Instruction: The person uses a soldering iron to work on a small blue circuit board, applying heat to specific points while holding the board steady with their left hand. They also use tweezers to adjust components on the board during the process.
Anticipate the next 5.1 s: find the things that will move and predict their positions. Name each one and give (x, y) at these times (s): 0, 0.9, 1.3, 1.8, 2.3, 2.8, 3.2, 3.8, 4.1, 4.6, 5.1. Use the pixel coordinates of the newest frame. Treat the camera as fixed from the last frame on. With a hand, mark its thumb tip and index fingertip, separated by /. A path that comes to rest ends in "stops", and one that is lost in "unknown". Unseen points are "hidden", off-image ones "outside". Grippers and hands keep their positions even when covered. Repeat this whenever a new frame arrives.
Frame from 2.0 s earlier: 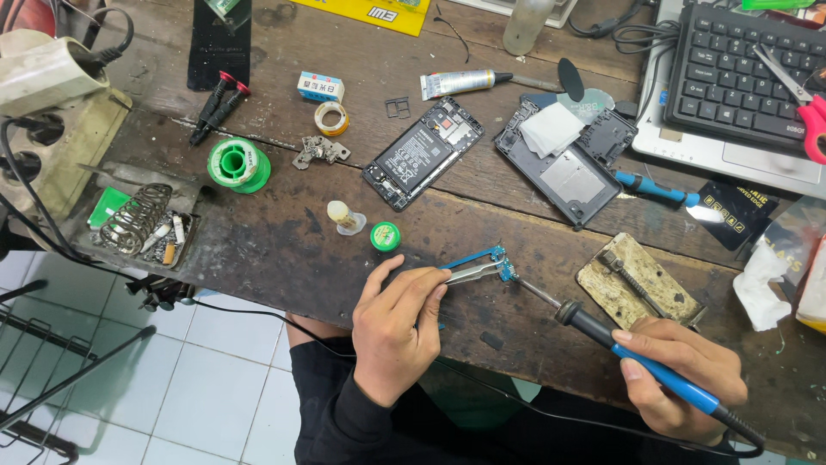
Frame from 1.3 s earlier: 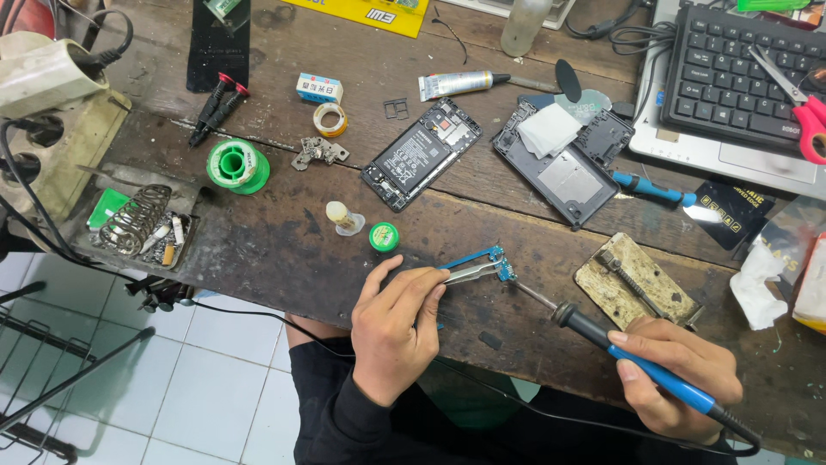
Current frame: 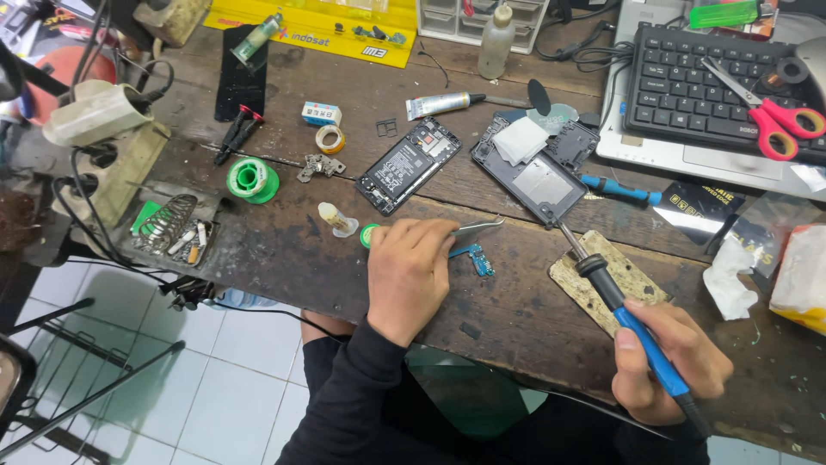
blue-handled soldering iron: (625, 314) (642, 311) (650, 314) (641, 327) (621, 389) (615, 395) stops
small blue circuit board: (454, 254) (457, 300) (471, 302) (451, 303) (452, 298) stops
left hand: (446, 240)/(456, 229) (422, 296)/(451, 289) (473, 313)/(476, 313) (450, 306)/(455, 307) (468, 313)/(461, 314) stops
right hand: (626, 328)/(633, 306) (644, 326)/(656, 307) (651, 328)/(662, 308) (649, 348)/(660, 315) (629, 401)/(626, 377) (622, 403)/(618, 386) stops

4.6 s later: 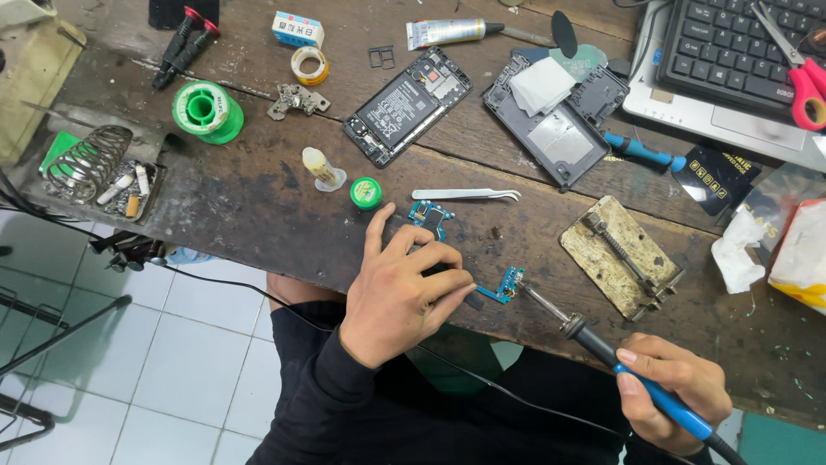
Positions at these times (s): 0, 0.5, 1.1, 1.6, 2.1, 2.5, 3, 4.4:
blue-handled soldering iron: (621, 366) (620, 365) (619, 365) (620, 365) (620, 363) (613, 362) (639, 365) (624, 363)
right hand: (622, 371)/(622, 358) (626, 373)/(624, 357) (622, 370)/(621, 356) (623, 369)/(622, 357) (624, 371)/(622, 354) (617, 368)/(616, 354) (643, 372)/(644, 357) (625, 366)/(624, 355)

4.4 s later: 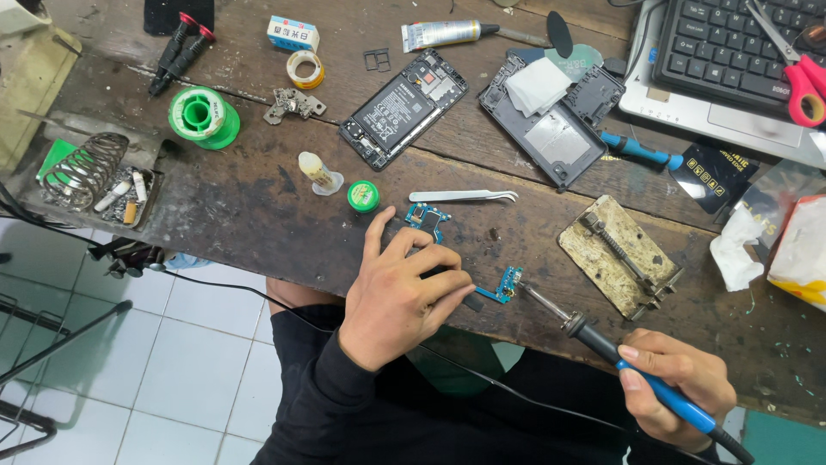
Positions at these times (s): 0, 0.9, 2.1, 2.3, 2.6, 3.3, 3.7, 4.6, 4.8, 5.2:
blue-handled soldering iron: (625, 363) (630, 363) (626, 358) (623, 358) (623, 358) (627, 357) (629, 353) (658, 337) (662, 354) (633, 374)
left hand: (472, 281)/(463, 288) (471, 282)/(462, 288) (471, 281)/(463, 288) (472, 281)/(463, 288) (473, 281)/(464, 287) (474, 281)/(465, 285) (475, 282)/(465, 286) (520, 301)/(515, 273) (515, 310)/(516, 283) (503, 304)/(495, 298)
right hand: (625, 366)/(624, 355) (631, 369)/(628, 358) (629, 366)/(628, 351) (624, 364)/(624, 350) (625, 361)/(625, 350) (628, 361)/(629, 349) (628, 362)/(630, 347) (662, 349)/(666, 329) (666, 365)/(667, 343) (643, 380)/(640, 357)

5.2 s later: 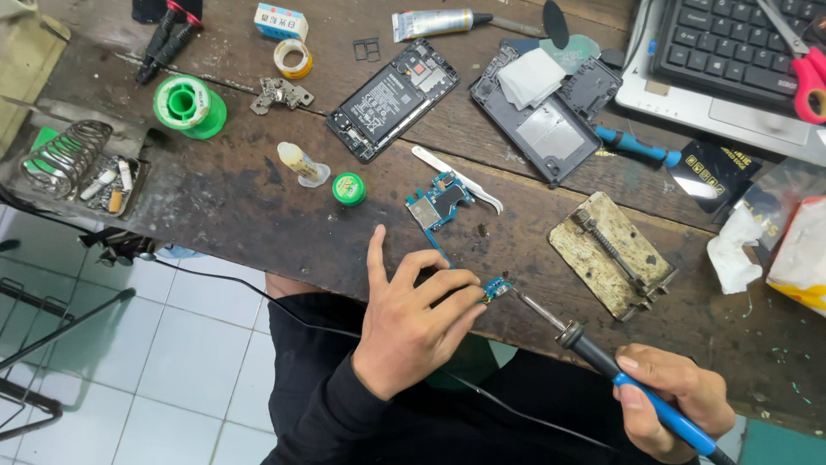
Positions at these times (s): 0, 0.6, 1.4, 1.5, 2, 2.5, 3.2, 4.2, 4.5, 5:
blue-handled soldering iron: (619, 377) (632, 367) (634, 374) (618, 385) (577, 382) stops
small blue circuit board: (439, 243) (446, 241) (453, 231) stops
left hand: (487, 302)/(478, 296) (452, 228)/(415, 199) (458, 200)/(458, 157) (456, 200)/(456, 157) (451, 202)/(449, 154) stops
right hand: (629, 383)/(627, 360) (641, 372)/(640, 354) (643, 382)/(645, 360) (616, 396)/(626, 374) (578, 388)/(581, 372) (571, 394)/(574, 377) (576, 388)/(579, 371) stops

